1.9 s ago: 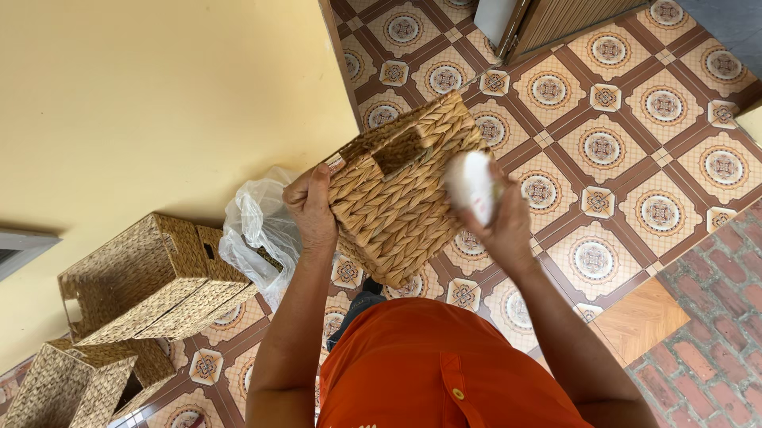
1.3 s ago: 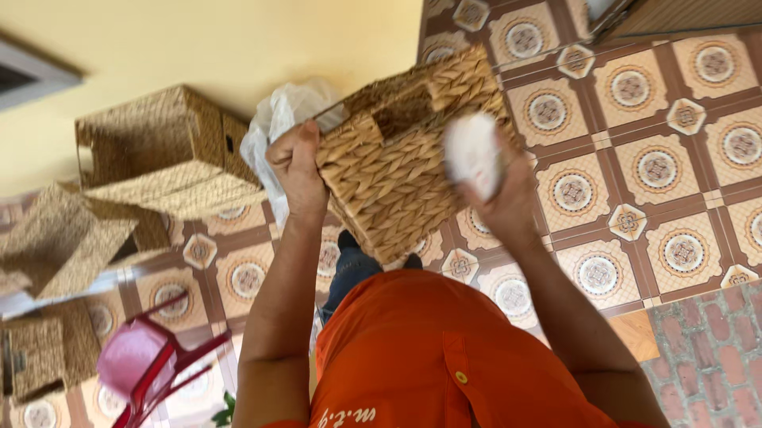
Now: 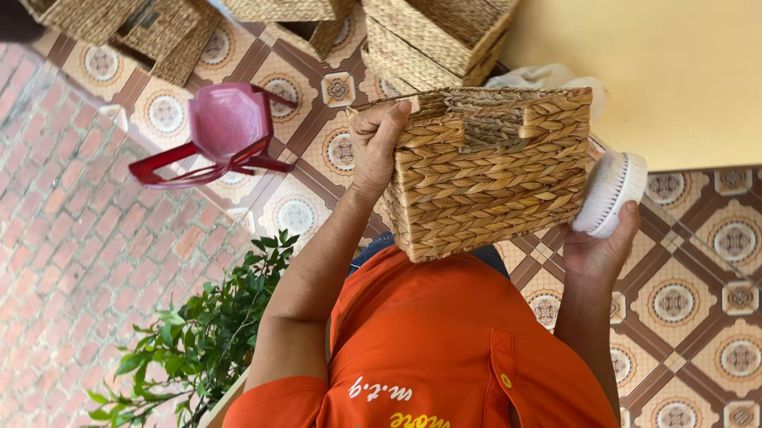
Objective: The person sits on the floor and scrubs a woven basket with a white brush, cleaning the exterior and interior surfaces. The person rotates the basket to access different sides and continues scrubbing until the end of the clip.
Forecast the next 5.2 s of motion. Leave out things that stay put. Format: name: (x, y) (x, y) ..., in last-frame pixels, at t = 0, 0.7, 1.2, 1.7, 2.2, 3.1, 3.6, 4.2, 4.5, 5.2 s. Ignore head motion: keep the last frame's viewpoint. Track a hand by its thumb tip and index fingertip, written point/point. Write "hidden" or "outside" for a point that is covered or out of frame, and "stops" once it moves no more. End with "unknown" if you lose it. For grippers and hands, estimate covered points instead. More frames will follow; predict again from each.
woven rectangular basket: (482, 170) (426, 164) (423, 155) (417, 139) (422, 125) (424, 127) (486, 94) (556, 45) (578, 27) (593, 49)
white oval scrub brush: (611, 194) (549, 143) (546, 131) (539, 125) (542, 135) (538, 145) (592, 152) (637, 151) (665, 154) (643, 165)
left hand: (401, 107)/(397, 143) (333, 128)/(335, 160) (329, 120)/(336, 148) (335, 81)/(343, 114) (368, 69)/(358, 99) (371, 68)/(357, 97) (451, 15)/(429, 42) outside outside/(499, 12) outside
right hand: (632, 207)/(617, 182) (570, 137)/(549, 133) (566, 125)/(546, 120) (555, 121)/(543, 113) (556, 126)/(551, 123) (550, 138)/(541, 138) (611, 141)/(604, 134) (653, 151)/(649, 148) (685, 158)/(675, 150) (657, 168)/(658, 169)

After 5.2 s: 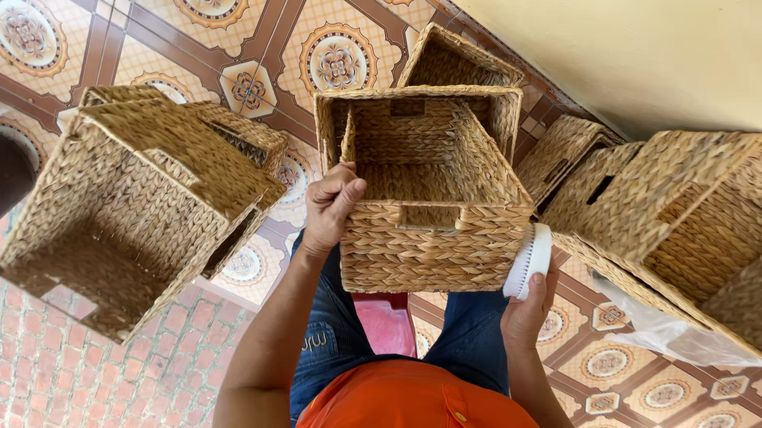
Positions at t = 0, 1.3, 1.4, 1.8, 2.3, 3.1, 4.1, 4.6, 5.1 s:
woven rectangular basket: (432, 200) (432, 240) (431, 243) (443, 243) (447, 257) (440, 250) (429, 262) (434, 263) (436, 254)
white oval scrub brush: (529, 260) (530, 251) (531, 257) (541, 302) (426, 286) (408, 292) (482, 239) (455, 256) (437, 280)
left hand: (365, 182)/(352, 202) (353, 192)/(352, 210) (354, 196)/(355, 212) (365, 187)/(361, 200) (372, 223)/(382, 207) (381, 210)/(369, 224) (382, 228)/(369, 233) (385, 228)/(368, 234) (380, 219)/(364, 227)
right hand: (539, 272)/(544, 251) (535, 267)/(543, 244) (534, 274)/(547, 251) (521, 308)/(567, 311) (411, 287)/(446, 293) (397, 294)/(433, 298) (455, 246)/(511, 249) (435, 258)/(487, 272) (414, 280)/(461, 293)

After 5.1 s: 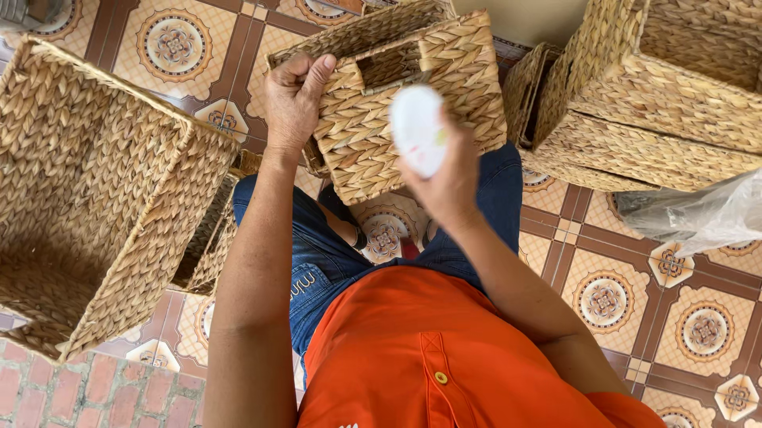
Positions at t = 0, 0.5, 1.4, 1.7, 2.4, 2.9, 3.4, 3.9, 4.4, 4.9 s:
white oval scrub brush: (418, 130) (473, 127) (401, 139) (384, 139) (350, 127) (375, 96) (380, 123) (355, 182) (381, 165) (501, 91)
left hand: (327, 58)/(317, 90) (329, 56)/(319, 86) (328, 59)/(313, 93) (325, 56)/(320, 90) (310, 59)/(309, 104) (310, 62)/(310, 106) (318, 70)/(307, 106) (320, 63)/(313, 97) (314, 62)/(305, 98) (317, 65)/(307, 101)
right hand: (397, 162)/(447, 115) (444, 147)/(503, 113) (387, 166)/(424, 117) (368, 168)/(406, 117) (350, 157)/(373, 102) (361, 132)/(401, 75) (371, 155)/(402, 107) (354, 213)/(373, 162) (376, 194)/(407, 143) (467, 113)/(532, 77)

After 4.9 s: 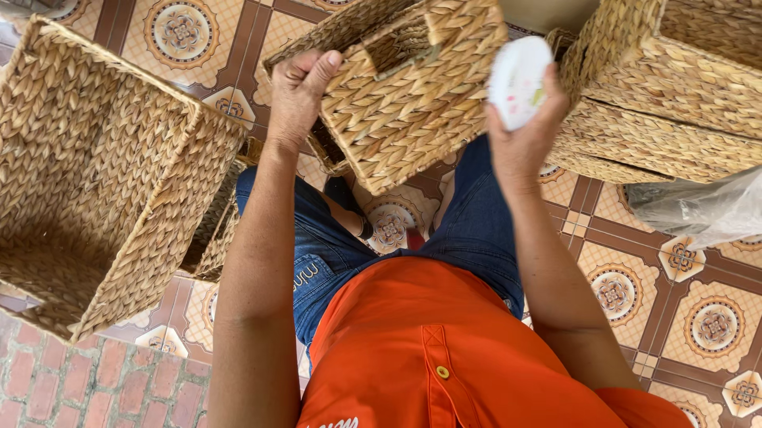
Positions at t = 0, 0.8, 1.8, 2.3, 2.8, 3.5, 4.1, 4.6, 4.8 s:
woven rectangular basket: (412, 93) (425, 82) (419, 86) (407, 90) (418, 81) (424, 86) (426, 75) (398, 80) (403, 77)
white oval scrub brush: (520, 82) (456, 101) (521, 19) (432, 75) (384, 148) (482, 94) (511, 80) (491, 68) (466, 68)
left hand: (334, 53)/(322, 90) (342, 49)/(329, 85) (339, 58)/(324, 92) (333, 58)/(315, 91) (331, 58)/(313, 93) (340, 52)/(321, 86) (351, 25)/(342, 62) (326, 32)/(321, 62) (330, 36)/(322, 61)
right hand: (484, 105)/(554, 67) (438, 138)/(484, 88) (475, 50)/(550, 0) (414, 109)/(461, 55) (381, 179)/(404, 125) (459, 123)/(515, 79) (476, 104)/(542, 67) (461, 93)/(522, 46) (437, 104)/(496, 52)

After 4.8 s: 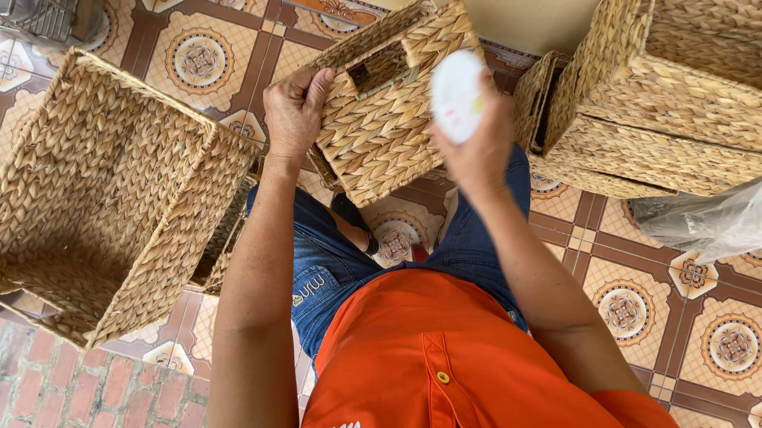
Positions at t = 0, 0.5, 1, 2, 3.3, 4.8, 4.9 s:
woven rectangular basket: (399, 105) (399, 105) (407, 105) (414, 106) (402, 111) (418, 103) (406, 109)
white oval scrub brush: (458, 95) (449, 98) (464, 110) (390, 109) (448, 125) (393, 140) (456, 94)
left hand: (330, 69)/(323, 91) (331, 68)/(317, 98) (334, 69)/(330, 97) (333, 84)/(330, 112) (332, 84)/(333, 102) (342, 85)/(340, 98) (341, 86)/(341, 97)
right hand: (433, 128)/(486, 80) (425, 134)/(478, 85) (440, 137)/(490, 97) (371, 136)/(411, 86) (422, 156)/(473, 110) (385, 173)/(412, 121) (434, 120)/(484, 77)

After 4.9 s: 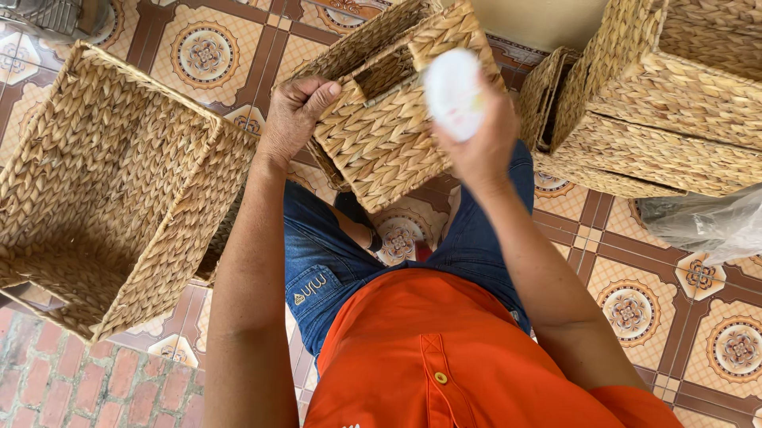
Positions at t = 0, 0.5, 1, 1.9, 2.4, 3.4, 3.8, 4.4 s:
woven rectangular basket: (405, 109) (405, 102) (380, 92) (413, 137) (406, 158) (412, 161) (414, 162) (404, 163)
white oval scrub brush: (455, 94) (494, 92) (533, 109) (592, 141) (577, 176) (480, 124) (455, 130) (564, 95)
left hand: (340, 86)/(340, 97) (391, 52)/(376, 38) outside/(405, 22) (217, 93)/(244, 131) (254, 102)/(273, 120) (288, 121)/(284, 147) (284, 113)/(291, 136) (274, 111)/(286, 134)
right hand: (433, 120)/(483, 78) (474, 120)/(524, 77) (532, 124)/(553, 93) (614, 159)/(594, 137) (591, 191)/(592, 166) (460, 153)/(495, 109) (431, 160)/(468, 112) (533, 132)/(586, 82)

